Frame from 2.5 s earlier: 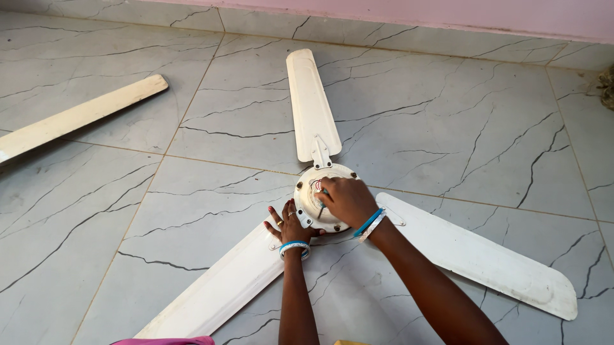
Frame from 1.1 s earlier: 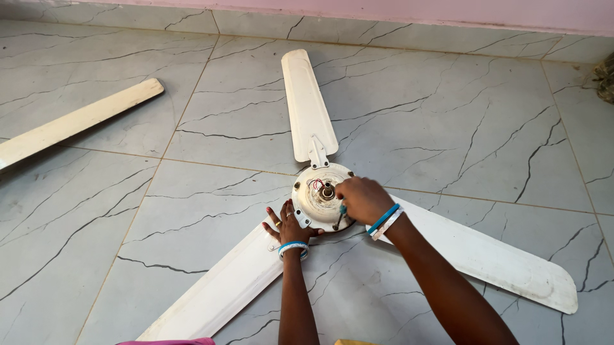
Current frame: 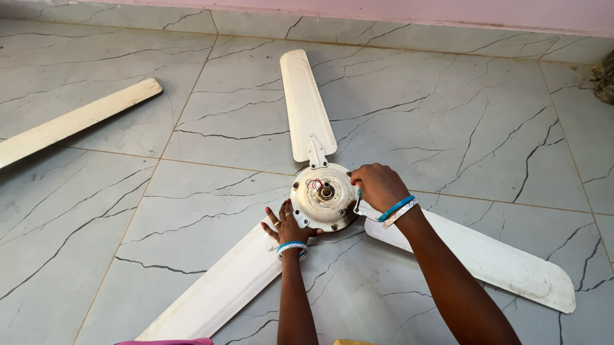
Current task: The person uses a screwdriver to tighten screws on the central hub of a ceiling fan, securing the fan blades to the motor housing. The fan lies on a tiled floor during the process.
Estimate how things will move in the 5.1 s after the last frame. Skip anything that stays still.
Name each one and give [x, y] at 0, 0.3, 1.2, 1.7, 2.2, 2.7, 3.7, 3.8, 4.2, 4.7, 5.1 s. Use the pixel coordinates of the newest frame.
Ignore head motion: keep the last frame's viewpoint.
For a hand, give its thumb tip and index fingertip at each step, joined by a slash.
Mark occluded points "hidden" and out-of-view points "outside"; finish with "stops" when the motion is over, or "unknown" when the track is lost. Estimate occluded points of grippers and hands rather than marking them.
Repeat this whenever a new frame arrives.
teal-handled screwdriver: [360, 195] [362, 191] [365, 187] [372, 179] stops
right hand: [358, 183]/[355, 185] [369, 183]/[363, 182] [360, 178]/[366, 175] [373, 168]/[376, 170] [368, 166]/[366, 168] [380, 170]/[371, 168] [379, 168]/[373, 163] [379, 170]/[374, 164] [371, 163]/[385, 170] [382, 173]/[376, 167] [371, 171]/[381, 169]

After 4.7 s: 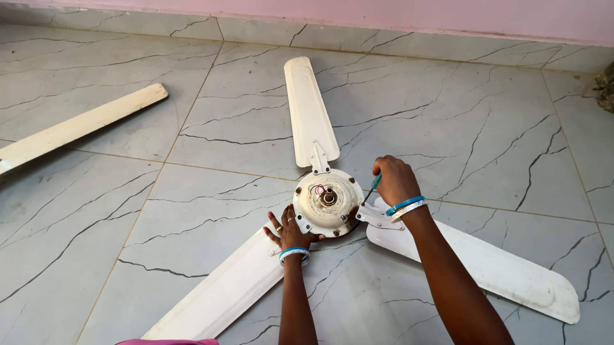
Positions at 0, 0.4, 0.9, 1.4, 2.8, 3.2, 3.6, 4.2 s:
teal-handled screwdriver: [375, 183] [374, 184] [369, 169] [365, 169] [356, 161] [344, 162] [346, 162] [340, 159]
right hand: [383, 179]/[377, 174] [372, 177]/[381, 175] [370, 161]/[378, 160] [366, 162]/[373, 161] [357, 156]/[361, 154] [346, 159]/[350, 156] [348, 158]/[352, 155] [356, 164]/[342, 161]

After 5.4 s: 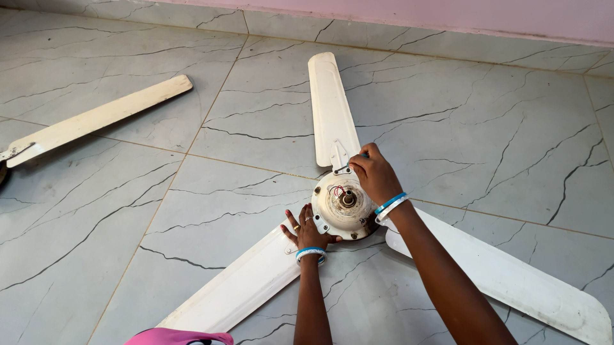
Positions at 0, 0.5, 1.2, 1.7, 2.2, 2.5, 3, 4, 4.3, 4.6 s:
teal-handled screwdriver: [354, 162] [347, 167] [351, 167] [336, 183] [329, 199] [328, 200] [327, 200] [335, 207] stops
right hand: [351, 165]/[352, 163] [353, 166]/[350, 163] [354, 167]/[358, 160] [335, 175]/[345, 175] [326, 188]/[337, 188] [324, 189]/[335, 189] [324, 191]/[332, 187] [328, 191]/[342, 193] stops

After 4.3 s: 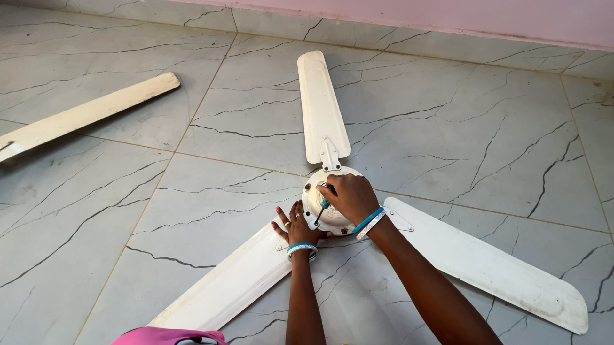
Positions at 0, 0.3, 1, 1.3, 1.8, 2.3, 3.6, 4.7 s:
teal-handled screwdriver: [325, 204] [325, 204] [324, 206] [330, 206] [347, 214] [347, 212] [375, 198] [372, 204]
right hand: [318, 188]/[332, 191] [319, 189]/[330, 191] [317, 196]/[327, 193] [328, 194]/[336, 192] [341, 197]/[352, 196] [349, 205]/[345, 201] [376, 185]/[380, 186] [379, 192]/[373, 186]

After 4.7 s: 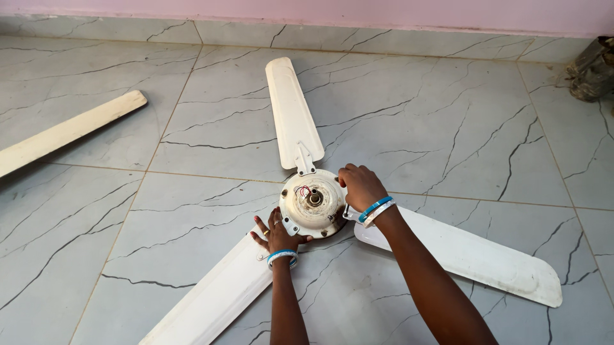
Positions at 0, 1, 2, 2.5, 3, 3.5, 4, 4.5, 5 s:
teal-handled screwdriver: [347, 205] [348, 203] [352, 196] [353, 196] [353, 195] [352, 196] [353, 195] stops
right hand: [353, 192]/[346, 187] [349, 183]/[355, 182] [361, 183]/[356, 179] [352, 178]/[366, 177] [363, 179]/[359, 183] [359, 181]/[352, 169] [351, 176]/[361, 173] [355, 176]/[363, 174] [355, 178]/[364, 176]

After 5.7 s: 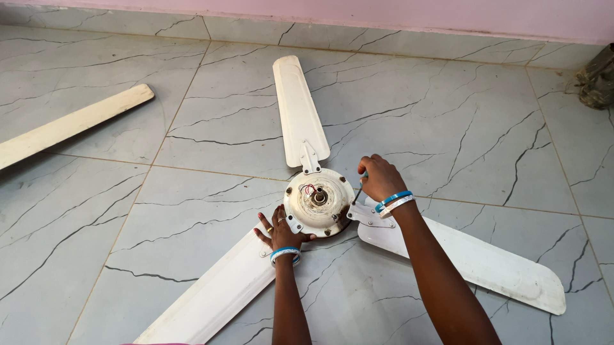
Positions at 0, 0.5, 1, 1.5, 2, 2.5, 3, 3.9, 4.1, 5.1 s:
teal-handled screwdriver: [363, 185] [363, 187] [363, 186] [360, 170] stops
right hand: [359, 178]/[361, 172] [361, 176]/[367, 171] [360, 175]/[369, 174] [361, 162]/[364, 163] [358, 164]/[361, 165] [359, 159]/[363, 158] [356, 162]/[365, 155] [356, 159]/[370, 162] [354, 162]/[361, 161] [361, 167]/[362, 161]

